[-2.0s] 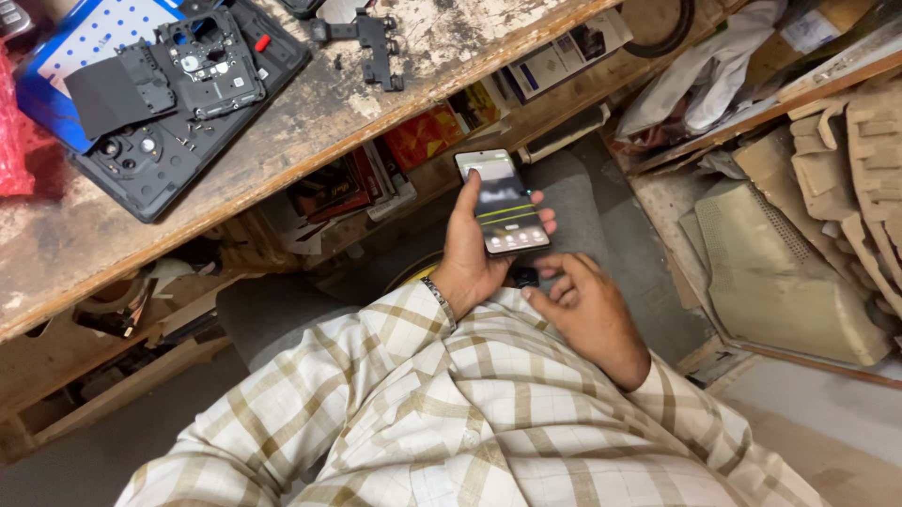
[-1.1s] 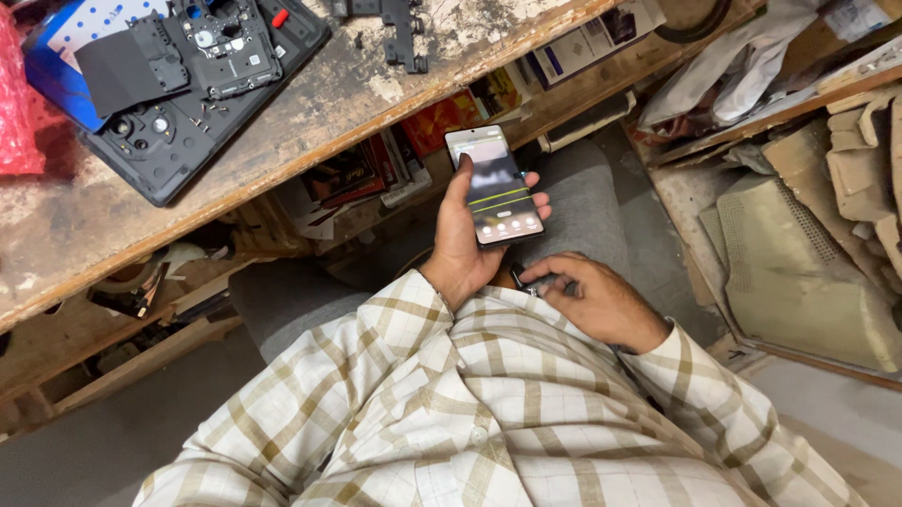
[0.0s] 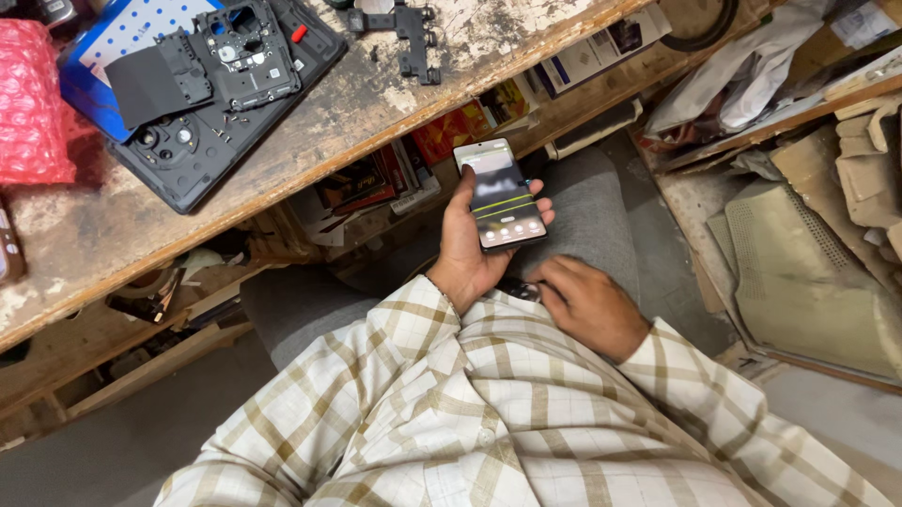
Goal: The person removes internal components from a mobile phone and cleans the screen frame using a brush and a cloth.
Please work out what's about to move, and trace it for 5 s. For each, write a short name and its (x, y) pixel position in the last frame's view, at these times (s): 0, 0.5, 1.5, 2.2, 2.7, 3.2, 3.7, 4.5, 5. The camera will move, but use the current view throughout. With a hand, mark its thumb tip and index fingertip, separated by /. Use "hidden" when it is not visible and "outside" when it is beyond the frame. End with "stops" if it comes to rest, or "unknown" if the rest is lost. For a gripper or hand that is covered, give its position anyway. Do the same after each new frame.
smartphone with open back: (499, 194) (503, 202) (502, 195) (505, 196) (528, 200) (529, 204) (530, 202) (527, 200) (584, 194)
key ring with black key and pin: (521, 289) (537, 275) (526, 278) (547, 302) (543, 302) (538, 291) (539, 292) (540, 290) (567, 311)
yellow rubber band: (503, 207) (509, 215) (506, 208) (509, 207) (533, 214) (538, 216) (541, 216) (539, 213) (593, 220)
left hand: (465, 170)/(516, 171) (474, 177)/(522, 182) (470, 170)/(520, 174) (475, 170)/(522, 172) (500, 175)/(554, 189) (496, 176)/(550, 190) (501, 174)/(559, 193) (501, 174)/(541, 187) (569, 173)/(624, 205)
right hand: (540, 289)/(533, 278) (566, 272)/(551, 268) (542, 295)/(535, 289) (579, 299)/(564, 288) (563, 290)/(555, 282) (547, 287)/(543, 280) (549, 284)/(545, 278) (544, 281)/(554, 279) (569, 320)/(569, 307)

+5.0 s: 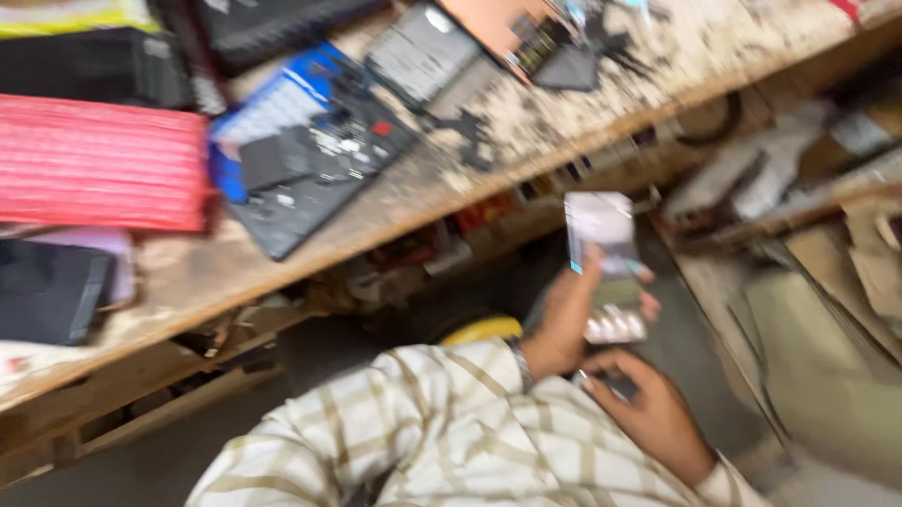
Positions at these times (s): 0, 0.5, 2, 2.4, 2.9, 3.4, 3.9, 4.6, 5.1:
smartphone with open back: (606, 268) (566, 118) (189, 25) (188, 20) (89, 30) (77, 160) (85, 173) (89, 182) (140, 274)
green rubber band: hidden hidden outside outside outside outside outside outside (26, 208)
yellow rubber band: (615, 292) (581, 175) (245, 44) (245, 39) (167, 55) (159, 184) (161, 195) (164, 212) (193, 310)
small SIM tray: hidden hidden hidden hidden (365, 105) (376, 129) (378, 106) (396, 88) (358, 80)
left hand: (592, 248)/(644, 279) (501, 118)/(619, 124) (93, 23)/outside (99, 13)/outside outside (1, 190)/(154, 97) (9, 205)/(146, 111) (20, 225)/(159, 133) (44, 325)/(170, 206)
right hand: (591, 388)/(591, 375) (611, 286)/(609, 228) (349, 116)/(342, 126) (338, 110)/(336, 124) (377, 107)/(381, 114) (385, 133)/(394, 118) (392, 118)/(404, 102) (419, 101)/(420, 83) (363, 86)/(368, 76)

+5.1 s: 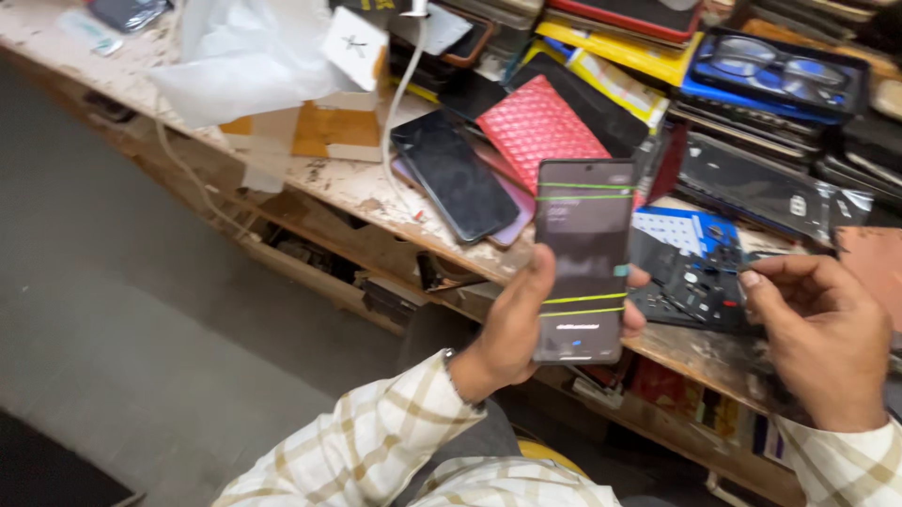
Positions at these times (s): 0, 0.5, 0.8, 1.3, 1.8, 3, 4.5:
smartphone with open back: (582, 262) (399, 271) (400, 274) (413, 273) (435, 266) (603, 256) (598, 284)
red bubble wrap pouch: (540, 130) (540, 137) (545, 135) (546, 133) (536, 170) stops
green rubber band: (585, 190) (375, 209) (377, 213) (391, 210) (421, 203) (609, 188) (604, 210)
yellow rubber band: (582, 304) (419, 307) (418, 309) (430, 308) (451, 306) (604, 300) (596, 326)
small SIM tray: (747, 266) hidden hidden hidden (690, 210) hidden hidden
left hand: (537, 246)/(619, 242) (343, 279)/(438, 249) (347, 280)/(438, 252) (361, 276)/(450, 253) (384, 268)/(480, 255) (552, 237)/(635, 242) (558, 242)/(657, 248)
right hand: (749, 273)/(755, 269) (534, 202)/(539, 194) (535, 203)/(535, 194) (531, 205)/(532, 199) (701, 215)/(706, 203) (610, 378)/(618, 341) (663, 367)/(686, 329)

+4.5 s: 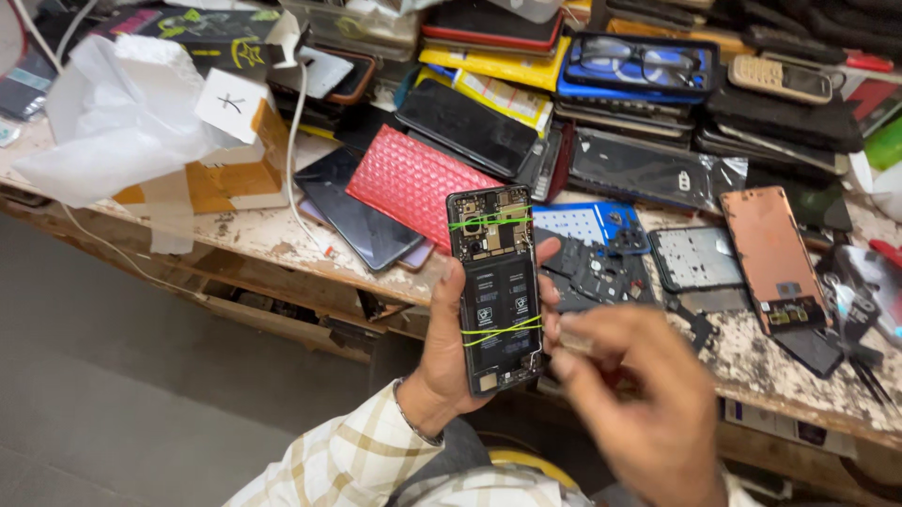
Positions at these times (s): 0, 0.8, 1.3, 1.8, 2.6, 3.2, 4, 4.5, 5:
smartphone with open back: (498, 290) (535, 330) (537, 336) (546, 359) (529, 376) (483, 355) (516, 301) (535, 276) (549, 291)
green rubber band: (489, 220) (545, 273) (550, 275) (566, 293) (624, 287) (711, 263) (682, 267) (670, 271) (670, 271)
yellow rubber band: (502, 331) (525, 374) (526, 376) (541, 394) (504, 414) (473, 390) (506, 347) (529, 319) (545, 333)
left hand: (445, 258)/(551, 245) (496, 310)/(571, 337) (498, 301)/(585, 324) (547, 331)/(583, 359) (521, 377)/(573, 383) (452, 329)/(524, 369) (485, 270)/(555, 302) (512, 244)/(573, 288) (562, 274)/(579, 260)
right hand: (562, 360)/(573, 320) (569, 310)/(576, 304) (600, 298)/(605, 282) (586, 300)/(593, 291) (649, 297)/(628, 304) (707, 283)/(694, 265) (686, 265)/(698, 257) (586, 341)/(587, 321) (572, 339)/(577, 335)

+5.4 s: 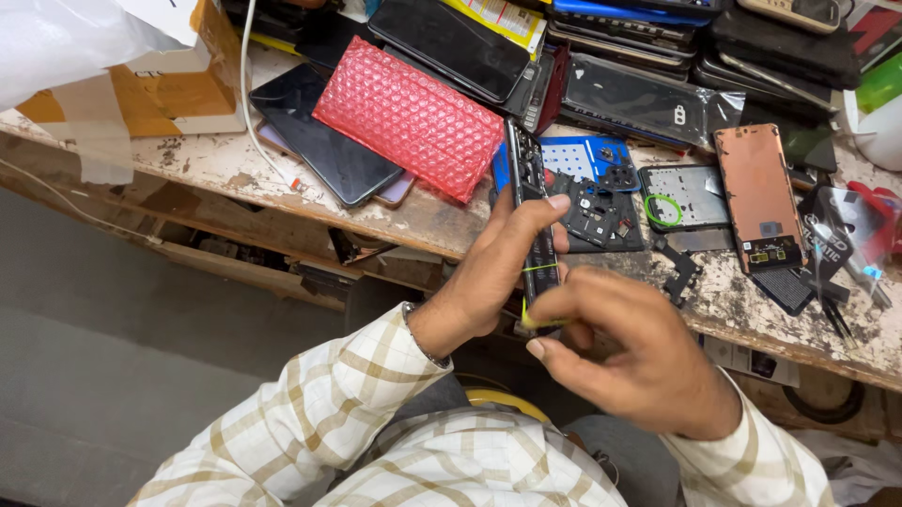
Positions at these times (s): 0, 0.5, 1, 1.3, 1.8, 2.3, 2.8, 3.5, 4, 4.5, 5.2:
smartphone with open back: (533, 225) (525, 236) (514, 253) (517, 253) (509, 247) (477, 230) (497, 230) (518, 219) (535, 233) (547, 249) (560, 263)
yellow rubber band: (533, 299) (550, 290) (530, 290) (529, 288) (526, 311) (508, 344) (688, 190) (691, 180) stops
left hand: (549, 202)/(555, 194) (519, 194)/(548, 200) (487, 193)/(567, 207) (490, 191)/(577, 198) (473, 199)/(540, 188) (452, 205)/(534, 206) (467, 192)/(560, 216) (508, 190)/(573, 209) (534, 211)/(583, 232) (553, 227)/(590, 256) (570, 245)/(603, 261)
right hand: (543, 353)/(543, 326) (564, 381)/(541, 344) (575, 324)/(585, 302) (566, 313)/(565, 304) (567, 341)/(578, 343) (538, 351)/(549, 349) (696, 194)/(720, 183) (586, 309)/(589, 292) (571, 327)/(576, 310) (568, 341)/(571, 322) (614, 245)/(620, 233)

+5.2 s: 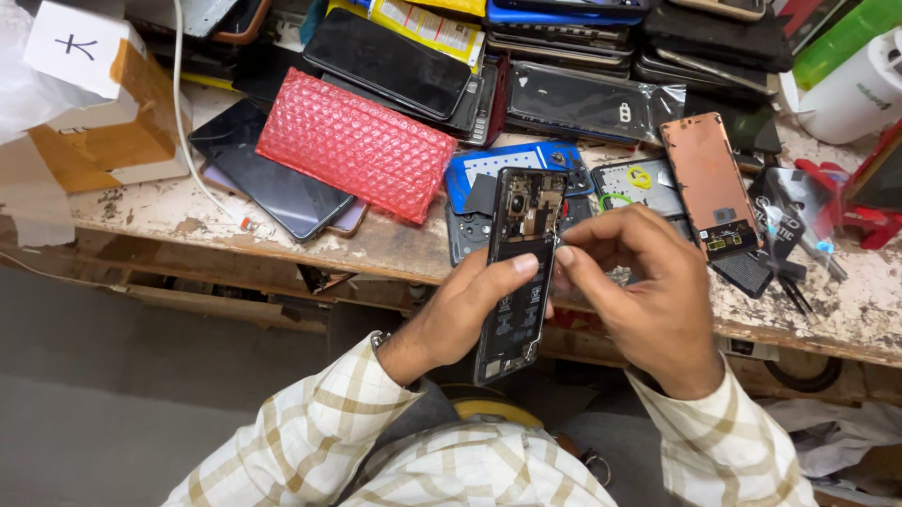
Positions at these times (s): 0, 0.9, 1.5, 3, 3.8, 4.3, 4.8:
smartphone with open back: (519, 276) (477, 241) (479, 245) (494, 241) (478, 257) (525, 392) (525, 399)
left hand: (524, 258)/(562, 268) (470, 213)/(522, 229) (479, 226)/(527, 230) (484, 179)/(501, 170) (508, 261)/(484, 182) (555, 410)/(552, 312) (559, 418)/(566, 334)
right hand: (567, 253)/(572, 240) (550, 317)/(552, 303) (545, 313)/(547, 302) (525, 325)/(529, 290) (479, 387)/(504, 317) (587, 294)/(574, 287) (588, 312)/(567, 299)

